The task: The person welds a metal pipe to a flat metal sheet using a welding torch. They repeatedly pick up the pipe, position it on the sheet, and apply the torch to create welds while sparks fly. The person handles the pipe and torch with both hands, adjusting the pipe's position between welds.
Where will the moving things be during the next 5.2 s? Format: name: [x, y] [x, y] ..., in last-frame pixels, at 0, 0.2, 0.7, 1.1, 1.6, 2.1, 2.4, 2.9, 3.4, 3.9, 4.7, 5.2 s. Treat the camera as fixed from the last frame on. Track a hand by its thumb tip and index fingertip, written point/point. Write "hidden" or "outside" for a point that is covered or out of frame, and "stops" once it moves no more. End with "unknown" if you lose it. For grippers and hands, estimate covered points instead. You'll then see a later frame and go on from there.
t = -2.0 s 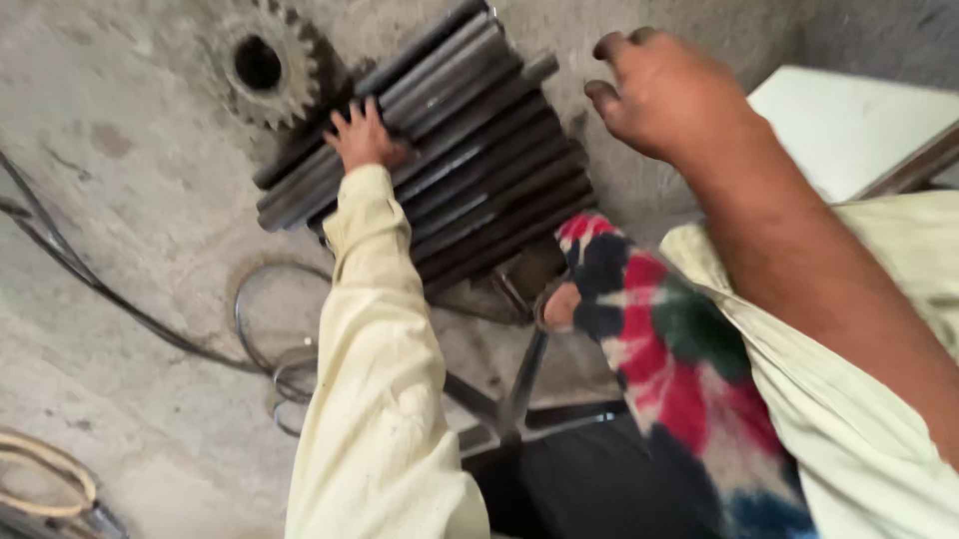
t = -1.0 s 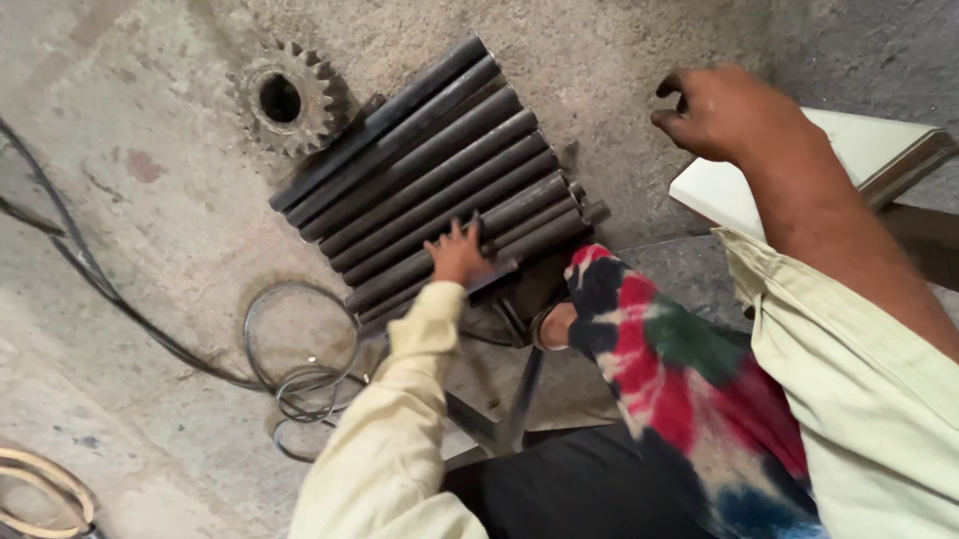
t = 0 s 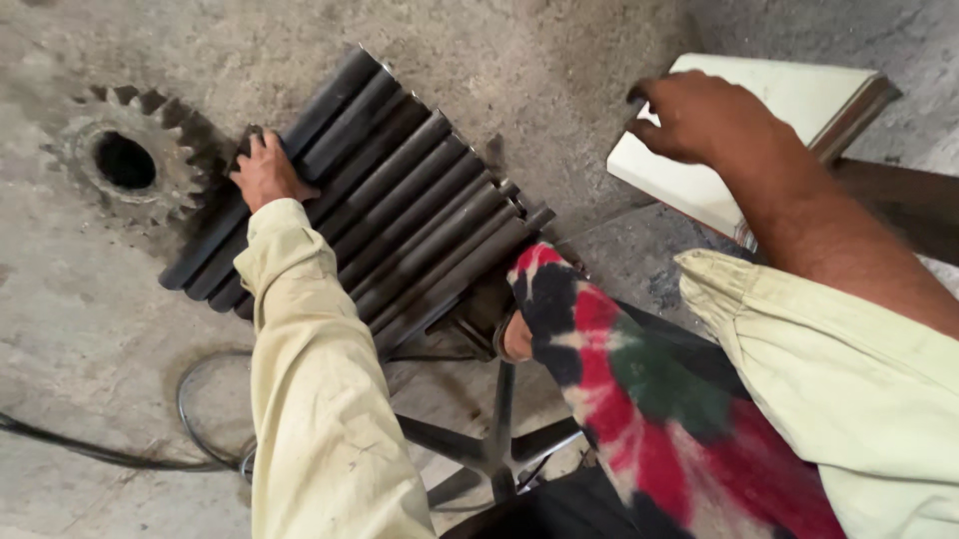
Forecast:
long dark steel pipe: [306, 171] [321, 186] [401, 280] [396, 278] [396, 278] [396, 278] [391, 276] [418, 368] hidden hidden hidden hidden
dark steel pipe: [270, 165] [281, 178] [386, 261] [381, 263] [381, 263] [381, 263] [381, 263] [381, 263] hidden hidden hidden hidden
toothed metal gear: [129, 159] [129, 159] [129, 159] [129, 159] [120, 195] [223, 187] [336, 353] stops
left hand: [315, 195]/[267, 129] [335, 205]/[290, 137] [432, 295]/[402, 223] [317, 176]/[252, 159] [206, 217]/[136, 202] [302, 230]/[240, 196] [396, 271]/[361, 241] [424, 328]/[402, 294] unknown
right hand: [635, 132]/[641, 101] [637, 126]/[643, 91] [664, 111]/[675, 72] [670, 122]/[678, 85] [699, 123]/[709, 93] [702, 100]/[717, 82] [708, 107]/[718, 88] outside outside outside outside outside

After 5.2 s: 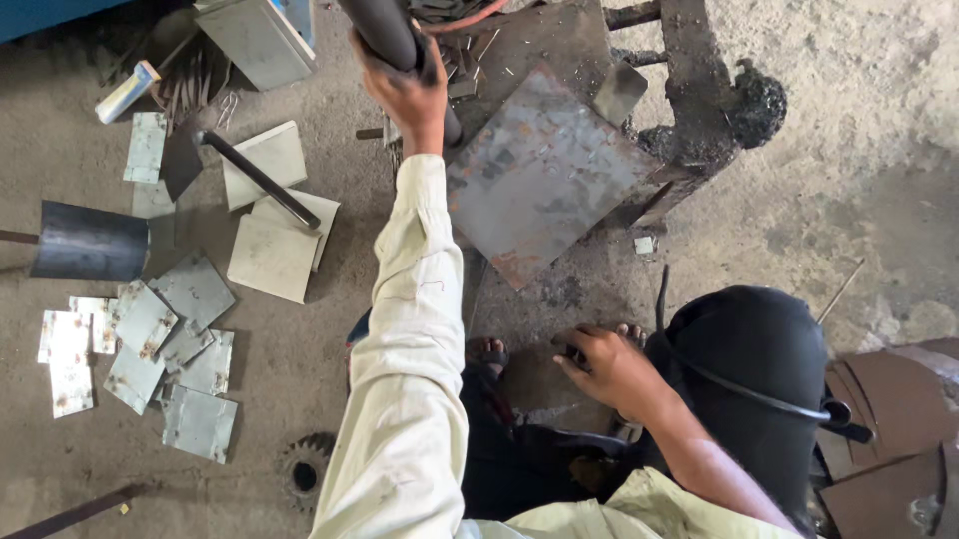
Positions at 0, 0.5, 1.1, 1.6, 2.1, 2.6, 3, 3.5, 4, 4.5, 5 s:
long dark steel pipe: [396, 45] [316, 125] [475, 229] [434, 223] [357, 224] [338, 230] [384, 238] [442, 214] [389, 210] [417, 164] [432, 167]
left hand: [428, 28]/[361, 13] [376, 115]/[279, 108] [510, 213]/[434, 193] [484, 228]/[406, 186] [425, 219]/[338, 200] [403, 222]/[319, 202] [432, 216]/[342, 184] [484, 200]/[413, 157] [476, 213]/[432, 183] [512, 182]/[415, 163] [525, 174]/[437, 158]
right hand: [560, 362]/[562, 336] [579, 335]/[585, 296] [566, 377]/[564, 344] [552, 344]/[566, 291] [546, 255]/[541, 249] [554, 289]/[548, 290] [529, 374]/[536, 305] [538, 374]/[540, 333] [591, 201]/[611, 142] [596, 155]/[614, 118] [594, 151]/[613, 112]

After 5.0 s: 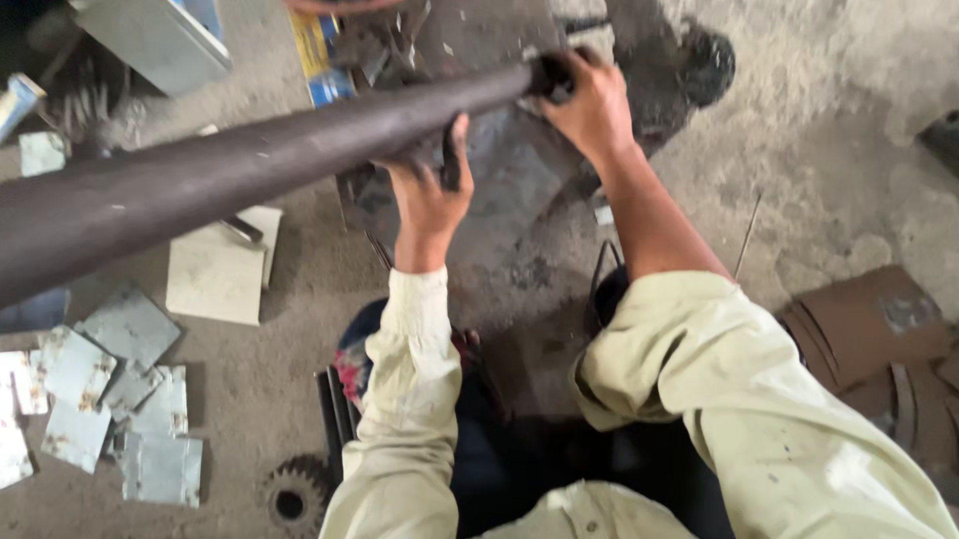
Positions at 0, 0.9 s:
long dark steel pipe: [367, 129] [375, 150]
left hand: [466, 128]/[372, 120] [468, 143]/[430, 129]
right hand: [534, 99]/[547, 56] [549, 101]/[567, 67]

